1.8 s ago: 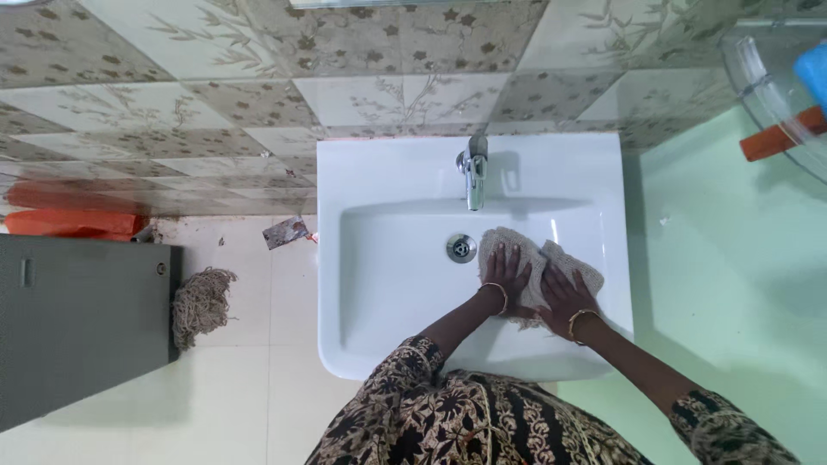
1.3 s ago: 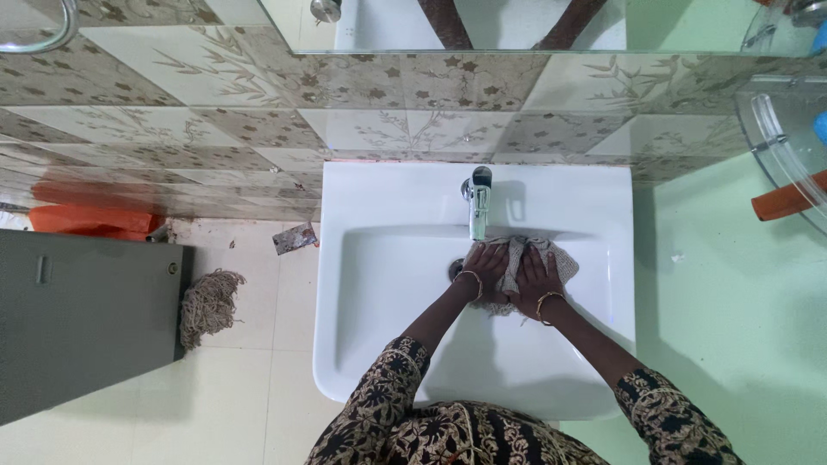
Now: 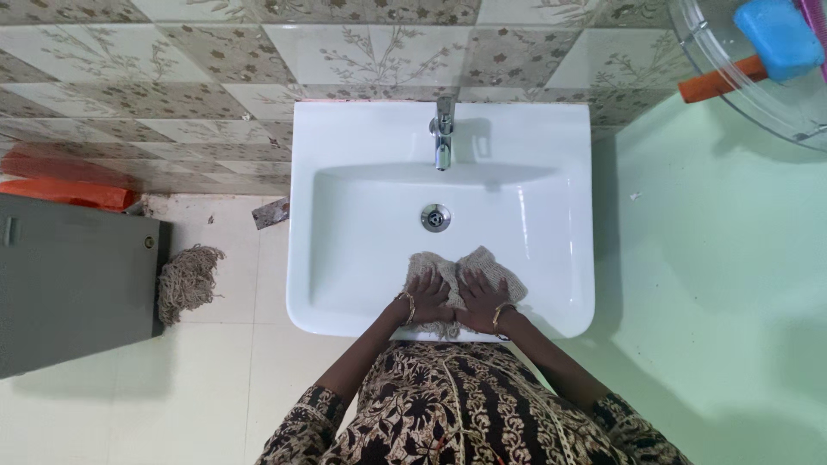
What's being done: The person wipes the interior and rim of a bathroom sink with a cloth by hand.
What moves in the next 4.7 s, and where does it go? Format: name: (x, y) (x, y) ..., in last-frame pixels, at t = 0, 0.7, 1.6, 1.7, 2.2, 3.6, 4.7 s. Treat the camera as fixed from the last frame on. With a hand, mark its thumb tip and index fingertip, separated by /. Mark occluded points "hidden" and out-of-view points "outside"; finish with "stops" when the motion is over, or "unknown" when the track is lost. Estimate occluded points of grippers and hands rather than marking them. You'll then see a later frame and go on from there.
beige cleaning cloth: (460, 287) (472, 230) (542, 221) (554, 231) (521, 307) (536, 324) (479, 266)
left hand: (454, 314)/(447, 281) (460, 272)/(456, 227) (533, 272)/(526, 224) (547, 288)/(540, 239) (498, 349)/(505, 310) (528, 381)/(528, 331) (467, 300)/(470, 256)
right hand: (454, 312)/(461, 280) (458, 261)/(473, 220) (534, 243)/(547, 203) (545, 259)/(559, 219) (508, 333)/(520, 303) (529, 366)/(546, 326) (459, 292)/(490, 256)

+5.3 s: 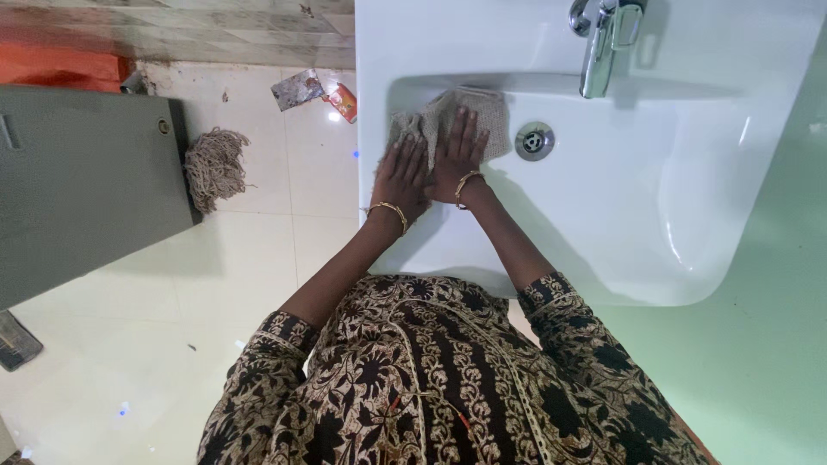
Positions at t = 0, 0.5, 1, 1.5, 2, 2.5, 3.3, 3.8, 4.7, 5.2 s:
beige cleaning cloth: (442, 136) (430, 203) (542, 247) (605, 147) (593, 127) (533, 135) (520, 177) (651, 198) (469, 158) (501, 221)
left hand: (429, 198)/(423, 151) (420, 272)/(414, 228) (524, 306)/(529, 250) (587, 215)/(594, 155) (568, 173)/(574, 120) (514, 201)/(511, 140) (516, 250)/(501, 189) (635, 262)/(644, 195) (490, 214)/(462, 159) (509, 273)/(491, 222)
right hand: (426, 192)/(447, 128) (409, 261)/(428, 200) (516, 286)/(550, 234) (577, 201)/(613, 151) (558, 164)/(595, 108) (505, 190)/(530, 120) (501, 235)/(519, 178) (621, 241)/(646, 222) (460, 205)/(472, 171) (512, 239)/(513, 231)

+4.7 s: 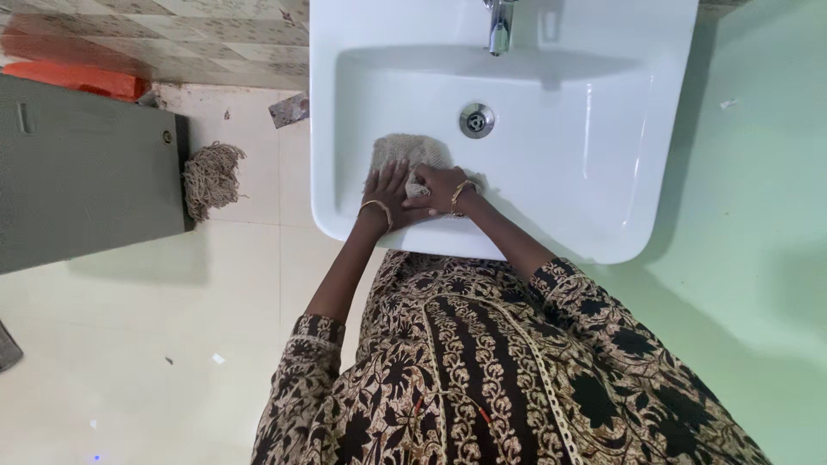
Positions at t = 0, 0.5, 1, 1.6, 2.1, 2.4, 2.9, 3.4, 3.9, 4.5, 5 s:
beige cleaning cloth: (416, 165) (441, 219) (588, 222) (588, 142) (556, 123) (517, 167) (419, 195) (516, 228) (642, 184) (583, 141) (473, 167)
left hand: (435, 216)/(411, 167) (448, 267)/(435, 222) (585, 268)/(571, 219) (576, 183)/(575, 134) (558, 160)/(544, 122) (525, 200)/(495, 192) (425, 225)/(407, 194) (523, 286)/(503, 219) (638, 237)/(629, 175) (568, 179)/(561, 122) (478, 212)/(448, 177)
right hand: (408, 209)/(422, 178) (450, 235)/(455, 230) (593, 232)/(597, 227) (579, 151)/(587, 153) (558, 135)/(565, 135) (517, 186)/(524, 187) (419, 234)/(417, 199) (519, 259)/(523, 221) (640, 205)/(648, 170) (560, 147)/(586, 113) (459, 188)/(461, 151)

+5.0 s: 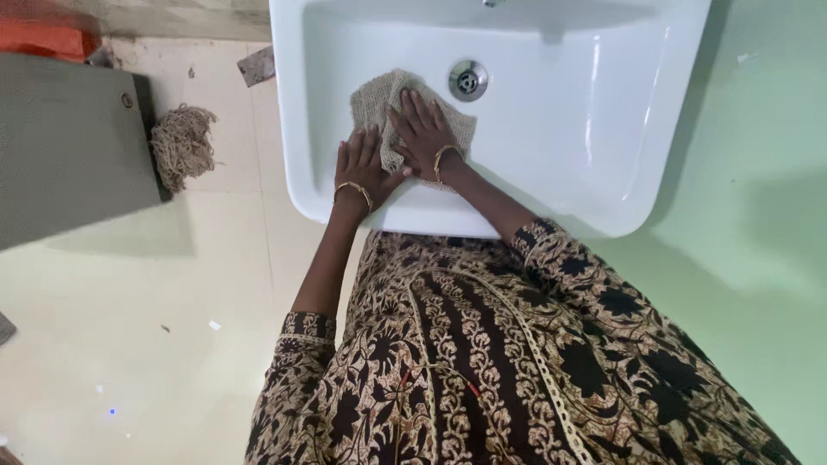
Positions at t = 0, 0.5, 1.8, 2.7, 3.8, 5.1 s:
beige cleaning cloth: (404, 123) (410, 201) (564, 109) (378, 136) (609, 192) (456, 121)
left hand: (409, 175)/(379, 135) (406, 258)/(380, 207) (517, 122)/(523, 83) (372, 182)/(343, 145) (587, 230)/(588, 180) (448, 147)/(434, 106)
right hand: (393, 147)/(391, 105) (414, 221)/(414, 180) (538, 94)/(581, 77) (360, 150)/(377, 105) (596, 231)/(602, 211) (453, 154)/(455, 116)

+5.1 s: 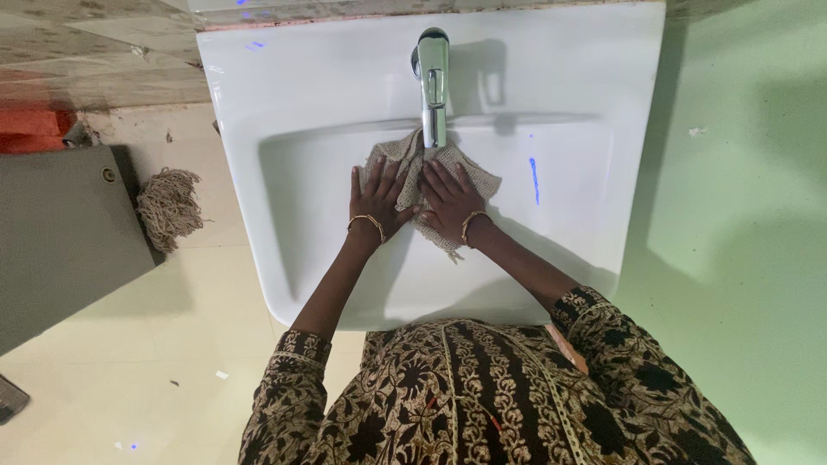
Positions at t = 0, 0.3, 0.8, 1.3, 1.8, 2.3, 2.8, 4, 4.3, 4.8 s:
beige cleaning cloth: (424, 185) (406, 189) (360, 223) (385, 263) (584, 236) (605, 107) (539, 46) (263, 121) (278, 170) (355, 275)
left hand: (418, 210)/(402, 172) (398, 223)/(381, 183) (360, 259)/(329, 222) (384, 304)/(360, 269) (563, 284)/(556, 252) (586, 163)/(567, 139) (540, 91)/(505, 60) (282, 177)/(271, 165) (298, 226)/(273, 217) (379, 322)/(332, 287)
right hand: (424, 216)/(423, 180) (403, 231)/(398, 194) (360, 263)/(352, 228) (401, 316)/(390, 269) (583, 278)/(594, 246) (598, 118)/(649, 72) (530, 36)/outside (231, 167)/(212, 110) (258, 216)/(237, 147) (366, 327)/(348, 275)

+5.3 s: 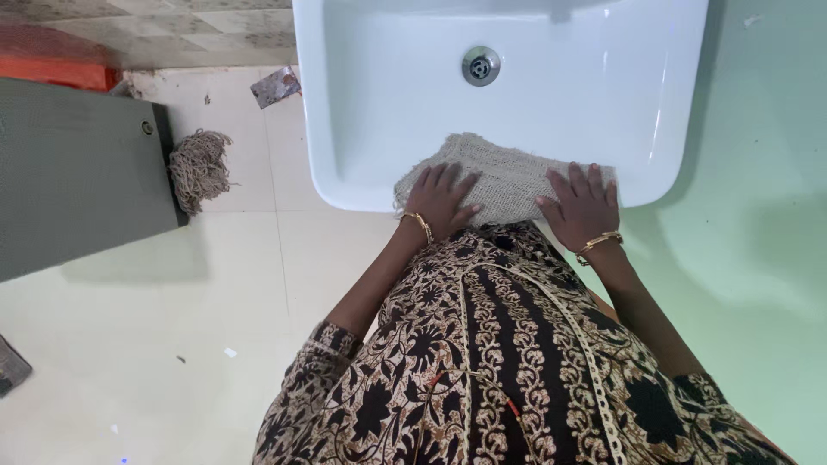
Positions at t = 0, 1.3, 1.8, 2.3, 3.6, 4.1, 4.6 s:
beige cleaning cloth: (501, 181) (428, 73) (396, 143) (563, 150) outside outside outside
left hand: (479, 207)/(476, 172) (419, 86)/(406, 42) (395, 172)/(372, 140) (527, 190)/(542, 150) (555, 6)/outside outside outside
right hand: (540, 202)/(555, 171) (425, 151)/(438, 88) (429, 215)/(414, 158) (609, 168)/(622, 152) outside outside outside

